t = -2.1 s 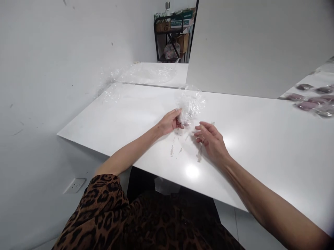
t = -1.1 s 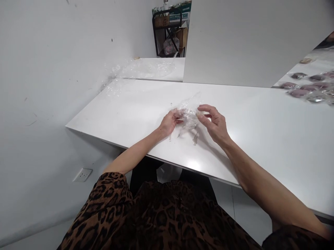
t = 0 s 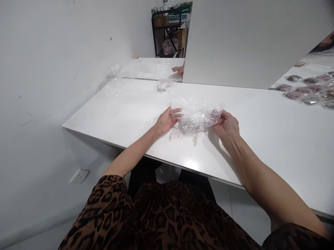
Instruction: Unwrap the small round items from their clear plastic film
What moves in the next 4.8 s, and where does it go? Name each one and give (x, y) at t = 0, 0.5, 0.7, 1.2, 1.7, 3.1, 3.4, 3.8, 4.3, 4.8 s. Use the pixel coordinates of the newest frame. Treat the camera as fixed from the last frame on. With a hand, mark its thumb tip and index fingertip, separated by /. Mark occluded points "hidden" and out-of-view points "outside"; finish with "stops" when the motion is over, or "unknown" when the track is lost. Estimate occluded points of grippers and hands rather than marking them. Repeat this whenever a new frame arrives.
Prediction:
clear plastic film: (196, 118) (197, 120) (194, 117) (188, 123) (181, 127) (166, 92) (153, 84) (163, 92) (162, 95) (126, 97)
small gold-brown item: (194, 125) (197, 128) (196, 125) (197, 127) (191, 125) (178, 119) stops
small round pinkish item: (216, 116) (216, 115) (222, 113) (221, 111) (219, 111) (192, 116) (187, 109) (190, 112) (194, 117) (198, 112)
left hand: (171, 106)/(180, 109) (190, 122)/(184, 122) (174, 125)/(169, 127) (187, 116)/(181, 97) (199, 105)/(192, 112) outside outside (190, 2)/(208, 11) outside/(191, 2) (83, 33)/(96, 45)
right hand: (218, 109)/(222, 111) (220, 107)/(224, 110) (226, 104)/(230, 110) (222, 102)/(228, 107) (224, 99)/(226, 105) (198, 122)/(198, 112) (196, 121)/(199, 117) (198, 117)/(195, 112) (195, 118)/(194, 119) (201, 109)/(203, 118)

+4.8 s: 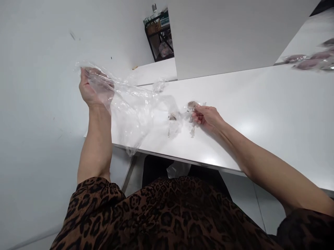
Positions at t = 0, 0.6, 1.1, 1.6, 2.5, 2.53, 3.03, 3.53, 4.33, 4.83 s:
clear plastic film: (128, 104) (145, 113) (171, 131) (118, 73) (120, 82) stops
small gold-brown item: (173, 117) (173, 117) (173, 117) (173, 117) (179, 114) (180, 114) (222, 122) (260, 85) hidden hidden
small round pinkish item: (192, 106) (188, 109) (188, 109) (188, 109) (188, 109) (187, 109) (230, 116) (268, 79) hidden hidden
clear plastic film: (159, 86) (159, 86) (159, 86) (159, 86) (159, 86) (159, 86) (159, 86) (159, 86) (159, 85) (167, 96)
left hand: (82, 65)/(90, 71) (103, 78)/(121, 89) (159, 131)/(156, 130) (122, 82)/(106, 76) (183, 119)/(182, 112) (184, 119)/(183, 111) (193, 120)/(195, 105) (187, 115)/(191, 107) (164, 92)/(152, 83) (167, 97)/(164, 95)
right hand: (193, 102)/(195, 110) (168, 128)/(171, 126) (160, 130)/(159, 121) (193, 108)/(197, 106) (180, 111)/(192, 107) (180, 110)/(192, 108) (221, 112)/(233, 110) (258, 69)/(276, 66) (175, 122)/(176, 122) (180, 114)/(183, 112)

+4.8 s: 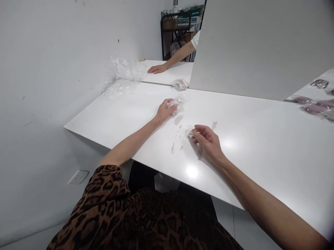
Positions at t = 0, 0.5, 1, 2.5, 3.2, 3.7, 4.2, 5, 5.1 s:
clear plastic film: (177, 103) (192, 131) (200, 130) (184, 126) (194, 134) (195, 134) (192, 124) (198, 113) (185, 127)
small round beige item: hidden hidden hidden hidden (219, 129) (220, 129) (228, 123) (239, 114) (229, 118)
small gold-brown item: hidden hidden hidden hidden (195, 146) (196, 150) (207, 143) (224, 131) (214, 136)
left hand: (178, 105)/(174, 102) (190, 123)/(183, 114) (194, 127)/(192, 111) (180, 111)/(190, 111) (201, 141)/(200, 128) (204, 134)/(202, 134) (202, 116)/(208, 115) (161, 121)/(159, 116) (142, 111)/(141, 110)
right hand: (194, 131)/(194, 127) (209, 126)/(206, 128) (218, 123)/(224, 114) (211, 126)/(208, 128) (231, 116)/(233, 125) (231, 113)/(230, 122) (208, 129)/(218, 117) (237, 118)/(254, 112) (230, 123)/(244, 114)

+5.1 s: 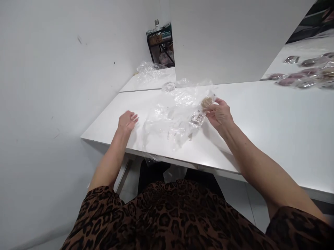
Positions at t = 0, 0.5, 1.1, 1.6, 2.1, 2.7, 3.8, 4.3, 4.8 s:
clear plastic film: (175, 118) (175, 132) (175, 124) (169, 124) (177, 125) (174, 111) (147, 120) (130, 81) (129, 95)
small round beige item: (207, 103) (196, 109) (189, 105) (188, 104) (186, 115) (203, 110) (204, 112) (202, 113) (212, 110)
small gold-brown item: (197, 119) (193, 127) (190, 122) (192, 125) (196, 126) (196, 126) hidden hidden hidden
left hand: (138, 112)/(137, 111) (188, 119)/(183, 119) (177, 85)/(176, 87) (165, 76)/(168, 76) (177, 80)/(175, 74) (165, 69)/(174, 54) (129, 83)/(131, 81) (108, 57)/(105, 49) (146, 99)/(135, 90)
right hand: (207, 106)/(217, 97) (199, 116)/(197, 104) (193, 115)/(195, 107) (192, 119)/(195, 110) (197, 107)/(197, 105) (202, 115)/(203, 110) (202, 115)/(203, 109) (204, 115)/(202, 109) (210, 110)/(211, 107)

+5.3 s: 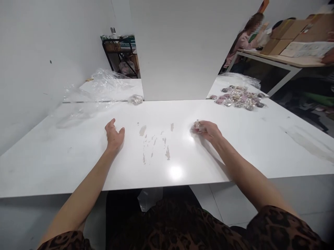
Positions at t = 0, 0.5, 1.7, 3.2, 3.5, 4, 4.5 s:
small round beige item: (197, 126) (214, 107) hidden hidden hidden hidden hidden
small gold-brown item: (195, 130) (212, 109) hidden hidden hidden hidden hidden
clear plastic film bundle with small items: (136, 100) (136, 100) (159, 125) (156, 126) (158, 126) (158, 115) (157, 131)
left hand: (124, 129)/(115, 119) (125, 129)/(116, 119) (131, 127)/(132, 118) (151, 130)/(149, 126) (155, 133)/(152, 127) (140, 122)/(145, 123) (146, 125)/(149, 126)
right hand: (198, 121)/(201, 120) (204, 103)/(213, 104) (150, 122)/(154, 115) (165, 124)/(165, 129) (164, 127)/(170, 131) (164, 131)/(170, 133) (165, 125)/(164, 130)

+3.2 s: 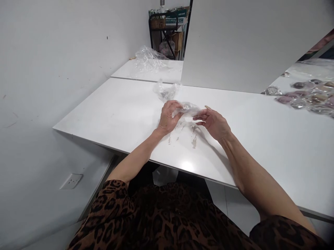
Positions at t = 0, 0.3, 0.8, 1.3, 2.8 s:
clear plastic film bundle with small items: (188, 110) (191, 112) (194, 98) (187, 116) (186, 131)
left hand: (183, 113)/(182, 108) (187, 117)/(184, 110) (176, 101)/(179, 104) (181, 106)/(182, 108) (176, 104)/(166, 118)
right hand: (203, 108)/(199, 115) (201, 111)/(205, 118) (200, 116)/(205, 120) (202, 109)/(198, 116) (180, 131)/(188, 112)

